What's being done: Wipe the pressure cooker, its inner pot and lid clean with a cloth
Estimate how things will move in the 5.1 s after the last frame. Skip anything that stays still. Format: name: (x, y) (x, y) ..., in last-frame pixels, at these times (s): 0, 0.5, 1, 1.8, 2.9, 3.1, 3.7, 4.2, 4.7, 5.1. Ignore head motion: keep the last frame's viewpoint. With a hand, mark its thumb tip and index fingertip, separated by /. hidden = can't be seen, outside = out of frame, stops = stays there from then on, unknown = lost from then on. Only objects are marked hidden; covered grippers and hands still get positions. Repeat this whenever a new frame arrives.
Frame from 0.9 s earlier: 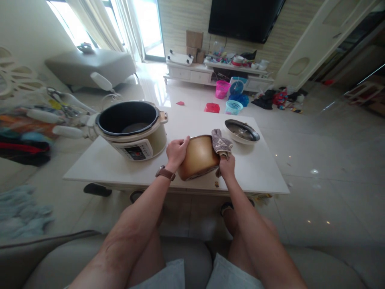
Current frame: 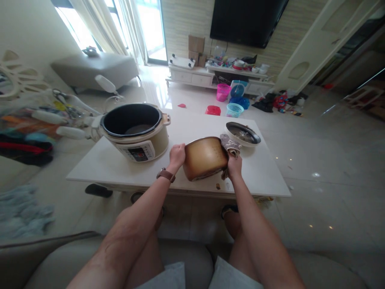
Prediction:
gold inner pot: (205, 158) (197, 164) (203, 159) (202, 159) (205, 158) (199, 163) (210, 155) (203, 160) (203, 162) (207, 159)
grey-brown cloth: (230, 146) (209, 148) (225, 144) (223, 145) (230, 145) (213, 149) (236, 143) (220, 145) (218, 146) (232, 147)
left hand: (184, 143)/(181, 152) (191, 142)/(186, 154) (186, 140)/(180, 154) (200, 149)/(190, 151) (198, 149)/(193, 151) (199, 149)/(195, 151) (196, 155)/(195, 154) (197, 142)/(186, 153) (196, 143)/(185, 155) (189, 144)/(183, 155)
right hand: (228, 150)/(227, 151) (211, 162)/(207, 150) (224, 151)/(222, 151) (221, 153)/(220, 149) (228, 150)/(226, 152) (214, 160)/(211, 149) (234, 150)/(231, 151) (221, 156)/(219, 147) (221, 155)/(218, 146) (230, 150)/(228, 152)

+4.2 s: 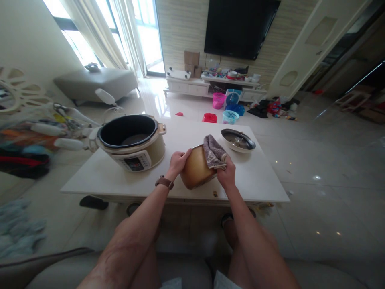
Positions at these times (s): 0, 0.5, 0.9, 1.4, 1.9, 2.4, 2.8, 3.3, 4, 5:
gold inner pot: (198, 168) (198, 170) (202, 167) (196, 171) (200, 167) (201, 167) (193, 174) (201, 167) (196, 170) (191, 158)
grey-brown cloth: (214, 153) (212, 153) (227, 154) (209, 155) (222, 150) (225, 152) (200, 158) (226, 154) (212, 154) (208, 153)
left hand: (192, 150)/(182, 161) (190, 151)/(180, 163) (184, 153)/(178, 163) (187, 149)/(182, 163) (181, 150)/(177, 164) (187, 149)/(181, 160) (187, 151)/(184, 162) (177, 152)/(176, 163) (191, 152)/(180, 163) (173, 146)/(177, 153)
right hand: (215, 163)/(213, 154) (215, 162)/(213, 153) (225, 157)/(223, 158) (211, 166)/(209, 157) (222, 157)/(219, 156) (224, 157)/(222, 159) (205, 172)/(198, 159) (224, 157)/(223, 159) (213, 165)/(210, 157) (206, 168)/(207, 153)

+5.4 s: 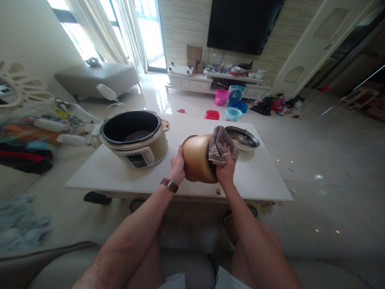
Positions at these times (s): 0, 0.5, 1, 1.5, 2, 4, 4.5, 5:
gold inner pot: (199, 158) (188, 145) (190, 141) (195, 166) (216, 174) hidden (263, 177) (263, 177)
grey-brown cloth: (221, 145) (218, 166) (191, 168) (191, 168) (191, 168) (191, 168) (191, 168) (189, 164)
left hand: (181, 144)/(186, 152) (161, 138)/(168, 145) (155, 136)/(166, 140) (201, 159)/(181, 171) (229, 202)/(213, 194) (154, 150)/(148, 135) (151, 146)/(146, 141) (150, 148)/(147, 143)
right hand: (217, 159)/(220, 145) (224, 158)/(221, 158) (226, 160)/(229, 159) (248, 156)/(249, 160) (246, 180)/(246, 173) unknown

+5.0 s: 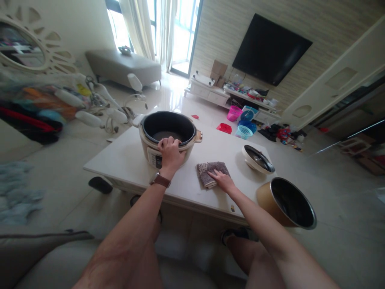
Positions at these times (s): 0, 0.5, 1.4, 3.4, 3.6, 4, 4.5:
grey-brown cloth: (212, 174) (256, 174) (254, 151) hidden (214, 163) stops
beige pressure cooker body: (168, 139) (177, 145) (221, 169) stops
left hand: (185, 150)/(182, 145) (191, 157)/(190, 154) (209, 158)/(208, 149) (206, 152)/(202, 150) stops
right hand: (219, 179)/(208, 172) (256, 174)/(258, 174) (254, 151)/(253, 147) unknown

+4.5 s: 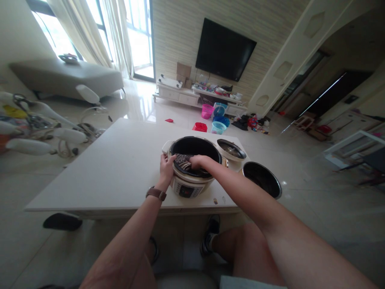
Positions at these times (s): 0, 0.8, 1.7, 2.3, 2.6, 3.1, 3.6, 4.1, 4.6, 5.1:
grey-brown cloth: (183, 162) (183, 162) (183, 162) (183, 162) (183, 162) (182, 161) (182, 162) (183, 161) (197, 155) (184, 156)
left hand: (175, 155)/(171, 154) (175, 155)/(171, 154) (174, 155)/(171, 154) (174, 155)/(171, 154) (174, 155)/(171, 153) (174, 155)/(171, 154) (174, 155)/(171, 154) (174, 155)/(171, 154) (175, 155)/(172, 153) (167, 152)/(171, 154)
right hand: (192, 172)/(189, 166) (191, 171)/(189, 166) (190, 171)/(187, 165) (190, 172)/(188, 165) (190, 171)/(188, 165) (190, 171)/(187, 165) (190, 171)/(187, 165) (189, 171)/(187, 166) (197, 156)/(196, 157) (186, 164)/(180, 161)

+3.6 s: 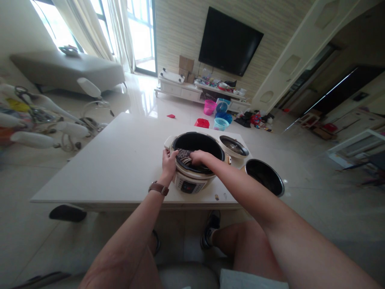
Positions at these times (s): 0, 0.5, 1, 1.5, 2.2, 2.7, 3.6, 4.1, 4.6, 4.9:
grey-brown cloth: (185, 157) (185, 157) (200, 151) (186, 152) (201, 147) (190, 153) (196, 146) (201, 164) (191, 143) (184, 151)
left hand: (177, 151)/(173, 149) (177, 151)/(173, 149) (177, 150)/(174, 149) (169, 147)/(173, 149) stops
right hand: (192, 167)/(189, 161) (191, 167)/(190, 162) (200, 152)/(199, 153) (188, 159)/(182, 156) (207, 152)/(206, 156) (190, 160)/(185, 156) (199, 149)/(195, 152) (212, 163)/(209, 164) (182, 145)/(180, 143) (190, 159)/(181, 156)

